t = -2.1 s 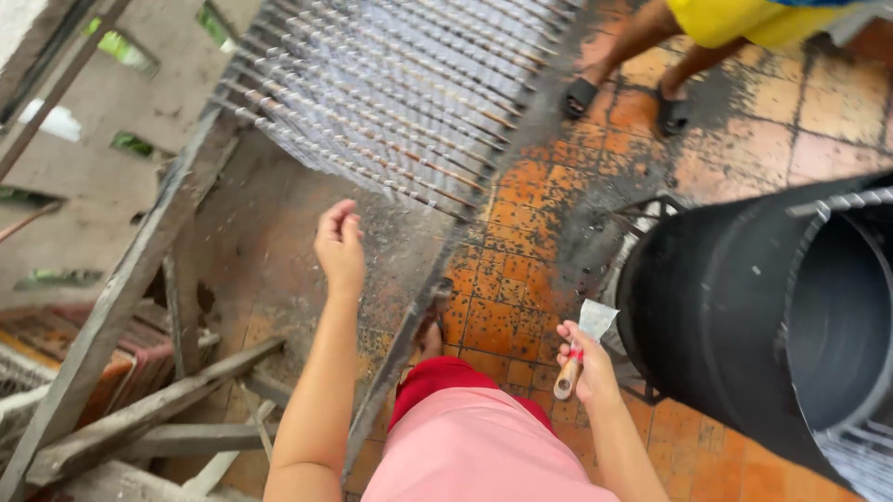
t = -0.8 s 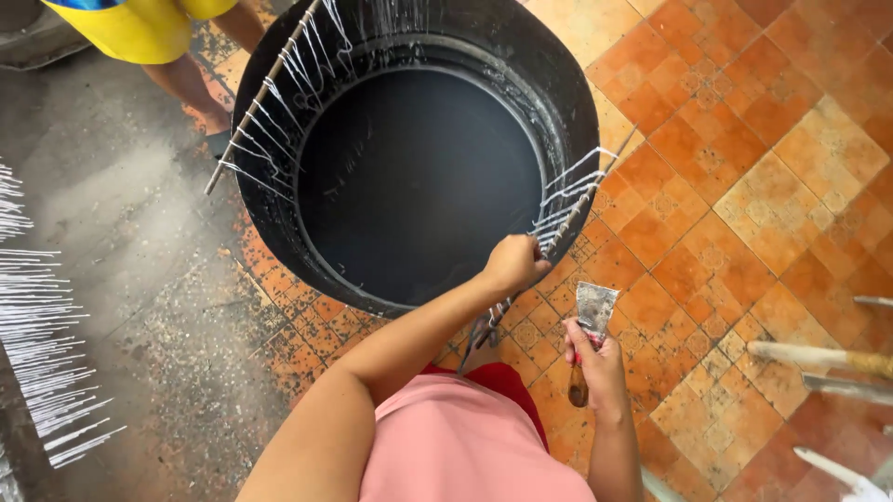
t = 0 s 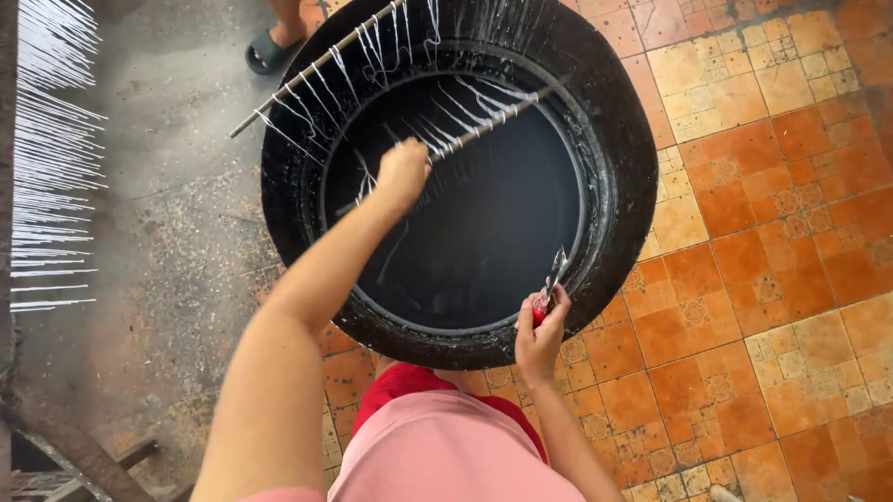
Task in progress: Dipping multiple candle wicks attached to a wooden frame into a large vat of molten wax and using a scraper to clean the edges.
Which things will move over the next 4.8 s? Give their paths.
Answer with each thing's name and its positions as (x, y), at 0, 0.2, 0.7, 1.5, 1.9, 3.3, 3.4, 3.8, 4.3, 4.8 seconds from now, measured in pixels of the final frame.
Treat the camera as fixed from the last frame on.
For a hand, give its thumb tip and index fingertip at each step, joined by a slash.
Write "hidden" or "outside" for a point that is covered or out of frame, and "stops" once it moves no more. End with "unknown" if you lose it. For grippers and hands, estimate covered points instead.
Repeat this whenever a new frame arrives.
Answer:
wooden rod with white wicks: (449, 148) (469, 211) (473, 215) (482, 211) (483, 215) (468, 204) (469, 204) (467, 205) (456, 190) (454, 188)
left hand: (428, 168)/(421, 161) (453, 220)/(448, 213) (455, 227)/(449, 223) (464, 223)/(460, 220) (466, 228)/(461, 225) (458, 213)/(453, 210) (460, 214)/(454, 210) (458, 213)/(452, 211) (443, 202)/(438, 198) (447, 199)/(440, 194)

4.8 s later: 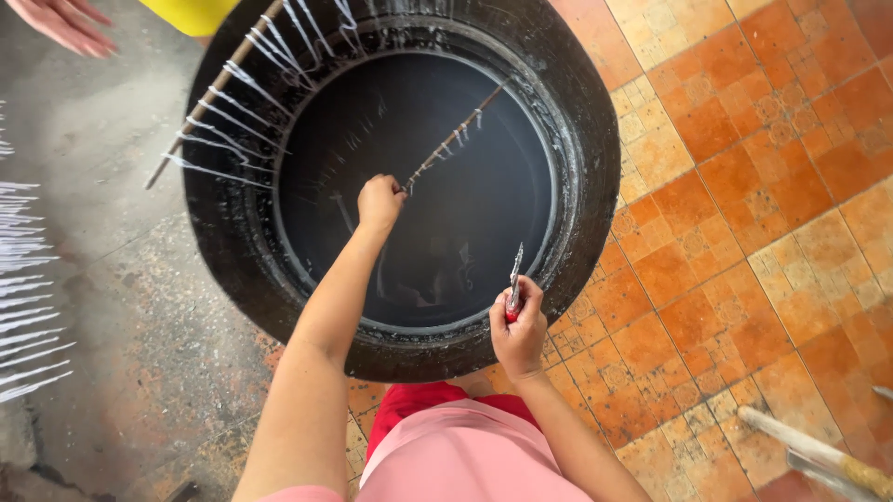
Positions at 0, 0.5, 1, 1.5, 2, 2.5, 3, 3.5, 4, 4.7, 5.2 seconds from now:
metal scraper with red and wooden handle: (513, 290) (548, 192) (438, 254) (532, 233) (529, 253) (569, 237) (587, 225) (583, 225) (572, 222) (594, 216) (597, 203)
wooden rod with white wicks: (416, 176) (418, 169) (413, 268) (387, 289) (387, 293) (382, 277) (377, 270) (384, 266) (378, 267) (381, 273) (384, 276)
left hand: (403, 195)/(394, 192) (376, 201)/(361, 193) (366, 278)/(354, 271) (338, 301)/(324, 297) (330, 313)/(316, 308) (335, 296)/(314, 298) (329, 295)/(302, 293) (393, 282)/(381, 256) (345, 295)/(332, 267) (257, 314)/(255, 285) (194, 332)/(198, 294)
right hand: (505, 297)/(515, 280) (509, 209)/(525, 198) (443, 284)/(440, 254) (515, 287)/(516, 256) (524, 289)/(519, 264) (549, 274)/(551, 247) (565, 258)/(573, 240) (565, 260)/(575, 248) (559, 259)/(565, 247) (572, 253)/(578, 240) (578, 247)/(584, 231)

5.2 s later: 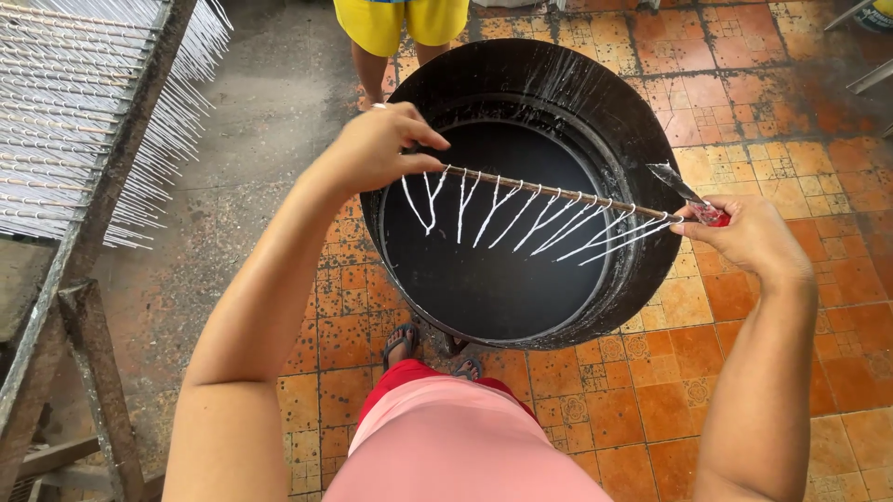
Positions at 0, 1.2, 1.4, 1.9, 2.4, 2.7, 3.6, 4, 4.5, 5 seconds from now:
metal scraper with red and wooden handle: (696, 202) (634, 240) (600, 237) (561, 267) (580, 212) (551, 244) (532, 264) (544, 201) (506, 253) (520, 210)
wooden rod with white wicks: (550, 192) (564, 164) (564, 160) (573, 126) (573, 128) (583, 124) (595, 135) (593, 143) (606, 139) (604, 144)
left hand: (438, 166)/(444, 150) (393, 147)/(398, 155) (388, 144)/(394, 151) (381, 124)/(384, 132) (395, 130)/(399, 139) (400, 125)/(403, 135) (409, 142)/(413, 153) (412, 155)/(416, 166) (419, 155)/(424, 166) (426, 161)/(432, 173)
right hand: (673, 229)/(678, 223) (619, 239)/(623, 246) (584, 240)/(595, 251) (554, 283)/(570, 278) (572, 221)/(581, 223) (548, 256)/(558, 259) (532, 274)/(544, 276) (538, 213)/(548, 211) (506, 267)/(516, 270) (516, 224)/(522, 224)

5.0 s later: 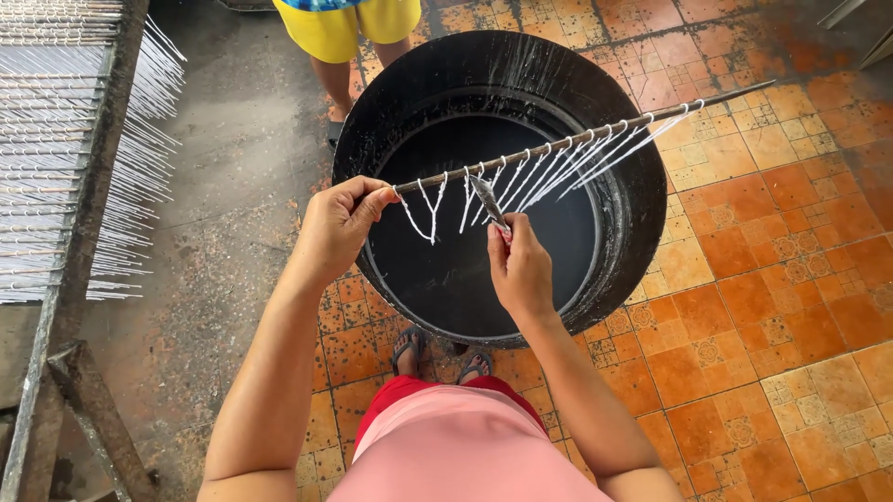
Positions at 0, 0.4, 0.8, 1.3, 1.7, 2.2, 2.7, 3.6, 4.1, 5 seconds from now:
metal scraper with red and wooden handle: (495, 216) (478, 257) (478, 246) (456, 268) (468, 286) (717, 197) (715, 181) (756, 172) (572, 195) outside
wooden rod with white wicks: (567, 142) (580, 143) (578, 141) (574, 147) (567, 142) (567, 169) (554, 182) (566, 186) (449, 158) outside
left hand: (387, 186)/(396, 196) (391, 188)/(402, 198) (393, 194)/(403, 203) (388, 199)/(399, 211) (384, 201)/(395, 212) (388, 206)/(398, 215) (389, 212)/(397, 222) (379, 238)/(387, 246) (207, 268)/(227, 273) outside
right hand: (492, 231)/(499, 229) (479, 269)/(490, 272) (471, 261)/(478, 257) (457, 278)/(468, 281) (472, 302)/(486, 302) (668, 186)/(675, 188) (669, 172)/(663, 174) (722, 162)/(712, 170) (563, 205)/(566, 207) outside

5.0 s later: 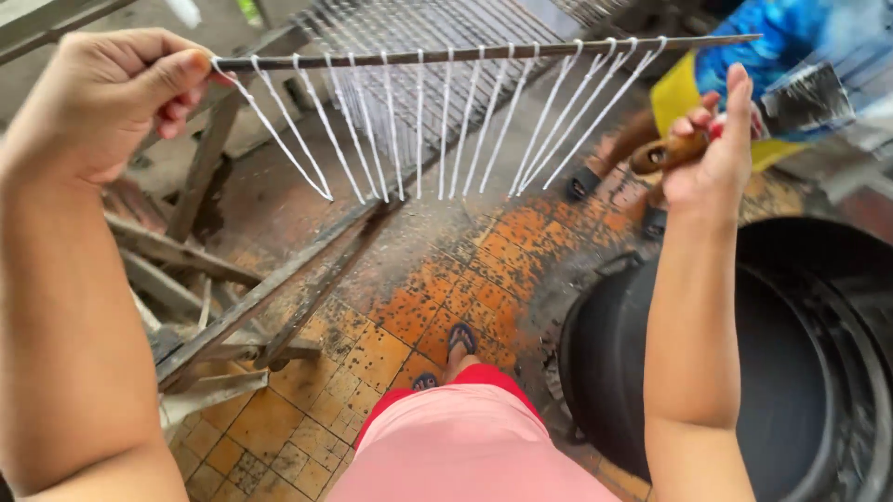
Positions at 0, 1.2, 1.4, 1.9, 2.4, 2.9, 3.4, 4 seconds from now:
metal scraper with red and wooden handle: (739, 123) (436, 152) (433, 152) (428, 152) (426, 148) (314, 140) (364, 168) (316, 148)
wooden rod with white wicks: (467, 54) (327, 110) (341, 104) (355, 97) stops
left hand: (206, 54)/(213, 74) (205, 17)/(219, 20) (241, 9)/(246, 10) (264, 7)/(274, 8) (278, 21)/(280, 16) (324, 145)/(323, 149) (362, 177)/(357, 174) (322, 150)/(319, 160)
right hand: (748, 84)/(737, 71) (423, 140)/(424, 146) (420, 140)/(423, 147) (417, 141)/(421, 149) (433, 132)/(424, 141) (360, 108)/(362, 108) (394, 134)/(396, 130) (411, 140)/(412, 136)

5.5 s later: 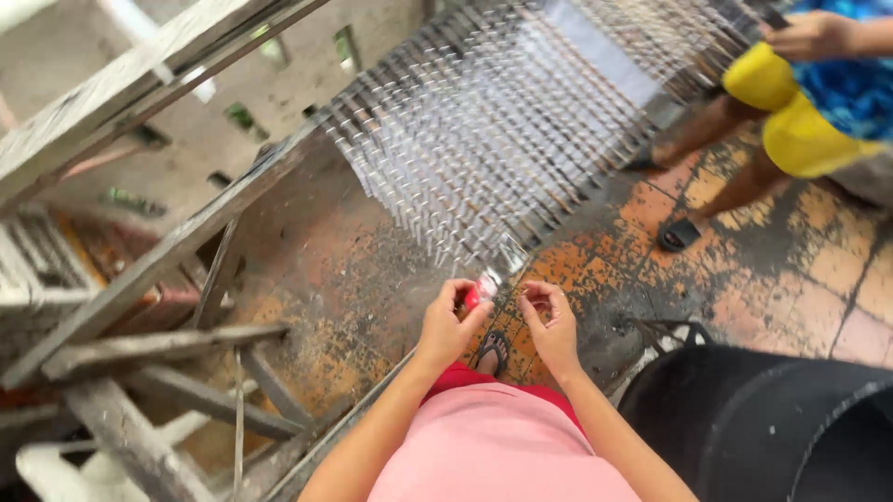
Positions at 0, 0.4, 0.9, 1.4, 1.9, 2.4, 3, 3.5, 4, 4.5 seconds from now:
metal scraper with red and wooden handle: (481, 286) (605, 386) outside outside outside outside outside outside outside outside
left hand: (487, 305)/(473, 286) (594, 400)/(591, 392) outside outside outside outside outside outside outside outside
right hand: (521, 300)/(529, 286) (619, 425)/(647, 405) outside outside outside outside outside outside outside outside

